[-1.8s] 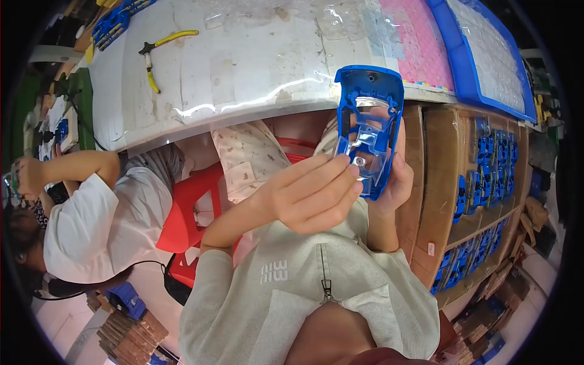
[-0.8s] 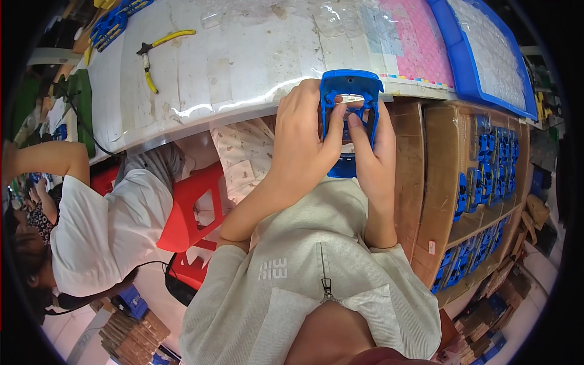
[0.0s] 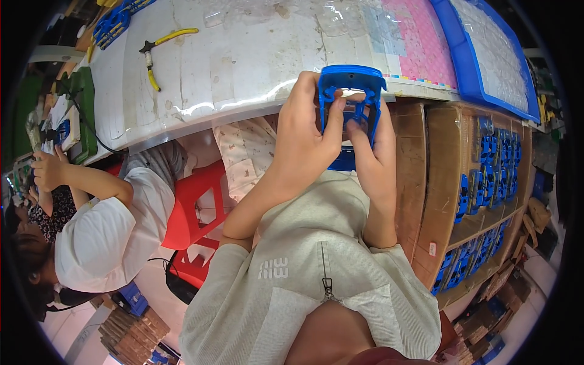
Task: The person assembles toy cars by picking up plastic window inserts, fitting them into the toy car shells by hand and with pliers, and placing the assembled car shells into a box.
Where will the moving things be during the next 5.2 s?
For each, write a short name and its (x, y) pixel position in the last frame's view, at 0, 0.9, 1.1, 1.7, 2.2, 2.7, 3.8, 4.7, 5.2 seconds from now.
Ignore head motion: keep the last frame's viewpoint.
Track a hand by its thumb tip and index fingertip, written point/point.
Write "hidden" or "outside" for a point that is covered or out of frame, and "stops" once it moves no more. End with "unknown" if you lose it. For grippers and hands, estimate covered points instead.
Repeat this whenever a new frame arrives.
blue toy car shell: (349, 117) (345, 104) (340, 102) (345, 106) (341, 100) (331, 96) (106, 96) hidden hidden
blue toy car shell: (463, 197) (463, 197) (463, 197) (463, 197) (463, 197) (462, 195) (425, 151) (394, 126) (380, 136)
clear plastic window insert: (349, 119) (340, 106) (331, 104) (341, 106) (332, 105) hidden hidden hidden hidden
clear plastic window insert: hidden hidden hidden hidden hidden hidden hidden (317, 129) (343, 133)
left hand: (343, 100)/(332, 89) (345, 117)/(340, 98) (337, 115)/(329, 98) (344, 117)/(340, 95) (357, 121)/(333, 87) (343, 109)/(318, 69) (215, 33)/(213, 27) (312, 161)/(328, 148) (332, 165)/(347, 161)
right hand: (358, 117)/(356, 106) (349, 119)/(344, 104) (343, 119)/(340, 105) (347, 118)/(344, 108) (340, 125)/(349, 100) (465, 201)/(467, 198) (433, 169)/(447, 144) (415, 128)/(402, 111) (408, 125)/(381, 109)

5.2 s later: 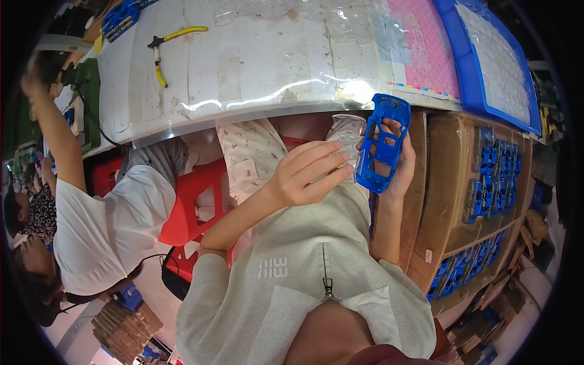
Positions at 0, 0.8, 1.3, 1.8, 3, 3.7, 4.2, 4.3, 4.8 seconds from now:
blue toy car shell: (382, 143) (372, 145) (366, 150) (362, 156) (357, 155) (352, 153) (358, 152) (357, 153) (354, 157)
clear plastic window insert: (347, 139) (371, 147) (368, 156) (365, 161) (360, 162) (356, 159) (358, 162) (357, 163) (355, 169)
left hand: (334, 169)/(349, 166) (349, 170)/(366, 167) (357, 182)/(363, 165) (355, 137)/(356, 126) (328, 140)/(319, 122) (349, 141)/(341, 128) (324, 150)/(324, 134) (340, 162)/(342, 137) (344, 148)/(335, 125)
right hand: (410, 134)/(384, 116) (397, 135)/(370, 116) (394, 137)/(372, 119) (388, 146)/(369, 116) (393, 144)/(355, 123) (381, 144)/(357, 120) (390, 146)/(363, 122) (389, 147)/(363, 120) (384, 153)/(358, 128)

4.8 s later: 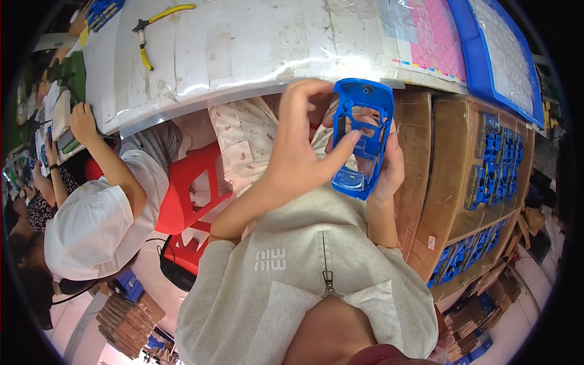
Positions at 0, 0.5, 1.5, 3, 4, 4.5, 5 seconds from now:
blue toy car shell: (361, 138) (352, 140) (359, 121) (348, 123) (349, 115) (356, 107) (356, 107)
clear plastic window insert: (360, 151) (355, 146) (358, 126) (349, 127) (350, 118) (353, 108) (352, 108)
left hand: (348, 127)/(338, 102) (355, 123)/(354, 108) (312, 105)/(308, 89) (344, 110)/(336, 91) (340, 103)/(331, 99) (328, 115)/(309, 81) (316, 119)/(306, 98)
right hand: (392, 133)/(362, 106) (381, 138)/(360, 102) (363, 111)/(358, 108) (356, 112)/(353, 107) (353, 121)/(350, 105) (356, 115)/(349, 102) (352, 119)/(345, 105)

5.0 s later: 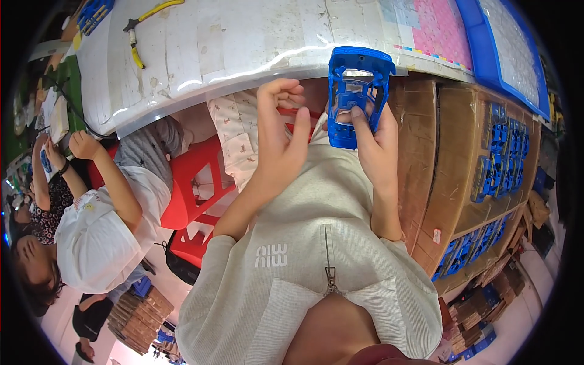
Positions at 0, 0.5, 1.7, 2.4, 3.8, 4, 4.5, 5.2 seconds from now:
blue toy car shell: (358, 96) (300, 92) (93, 98) hidden hidden hidden hidden hidden
blue toy car shell: hidden hidden (501, 187) (369, 114) (385, 100) (376, 103) (368, 102) (354, 108)
clear plastic window insert: hidden hidden hidden (307, 95) (378, 124) (372, 122) (368, 114) (359, 113)
left hand: (314, 110)/(304, 88) (337, 103)/(325, 73) outside (272, 88)/(315, 65) (343, 159)/(354, 152) (348, 152)/(362, 143) (347, 155)/(361, 143) (365, 158)/(368, 136)
right hand: (354, 109)/(346, 94) (330, 142)/(363, 91) (496, 179)/(501, 183) (403, 131)/(348, 62) (413, 99)/(388, 67) (404, 102)/(382, 69) (396, 103)/(375, 72) (386, 110)/(360, 77)

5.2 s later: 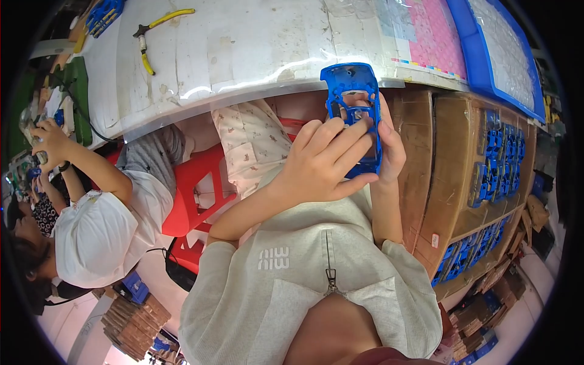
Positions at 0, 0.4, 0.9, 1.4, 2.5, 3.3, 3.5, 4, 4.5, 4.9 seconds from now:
blue toy car shell: (354, 119) (350, 127) (337, 125) (341, 125) (323, 110) (262, 92) (158, 77) (113, 66) (116, 82) (116, 82)
blue toy car shell: hidden hidden hidden hidden hidden hidden hidden (496, 185) (392, 126) (367, 113)
clear plastic window insert: (359, 123) (356, 143) (341, 129) (342, 131) (329, 112) hidden hidden hidden hidden hidden
left hand: (365, 165)/(367, 144) (338, 120)/(321, 99) (330, 112)/(321, 100) (335, 115)/(326, 100) (323, 102)/(312, 90) (266, 97)/(247, 57) (162, 72)/(148, 66) (135, 51)/(117, 50) outside (345, 14)/outside
right hand: (383, 119)/(359, 89) (381, 126)/(354, 95) (342, 119)/(346, 109) (347, 114)/(348, 112) (338, 123)/(333, 111) (493, 169)/(493, 165) (485, 193)/(485, 195) (491, 186)/(492, 197) (382, 147)/(414, 135) (358, 132)/(391, 123)

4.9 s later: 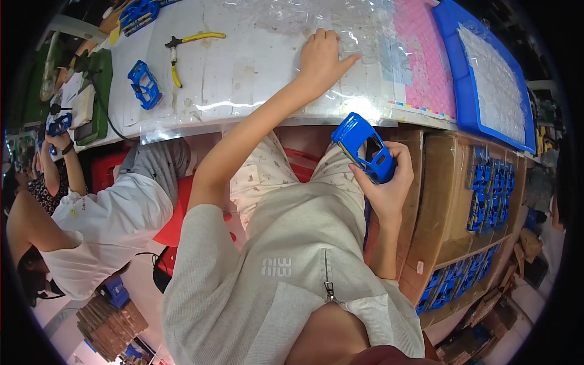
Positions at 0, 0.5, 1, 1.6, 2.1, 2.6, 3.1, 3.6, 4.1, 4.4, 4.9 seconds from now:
blue toy car shell: (364, 148) (417, 161) (411, 156) (398, 151) (376, 153) (366, 153) (358, 159) (353, 158) (356, 158) (356, 159) (346, 149)
clear plastic window insert: hidden (370, 141) (362, 150) (334, 153) (372, 165) (367, 162) (359, 171) (352, 162) (354, 163) (354, 163) (348, 149)
left hand: (355, 58)/(338, 43) (363, 137)/(366, 130) (350, 161)/(354, 148) (323, 186)/(333, 178) (348, 190)/(366, 189) (360, 189)/(369, 177) (347, 146)/(337, 126) (347, 144)/(340, 132) (349, 149)/(342, 129) (348, 148)/(342, 130) (343, 137)/(338, 126)
right hand: (355, 164)/(384, 157) (438, 173)/(401, 133) (437, 170)/(396, 125) (424, 154)/(391, 129) (403, 151)/(376, 131) (392, 150)/(370, 132) (385, 155)/(361, 138) (356, 153)/(352, 144) (360, 151)/(357, 146) (360, 152)/(359, 147) (351, 154)/(348, 140)

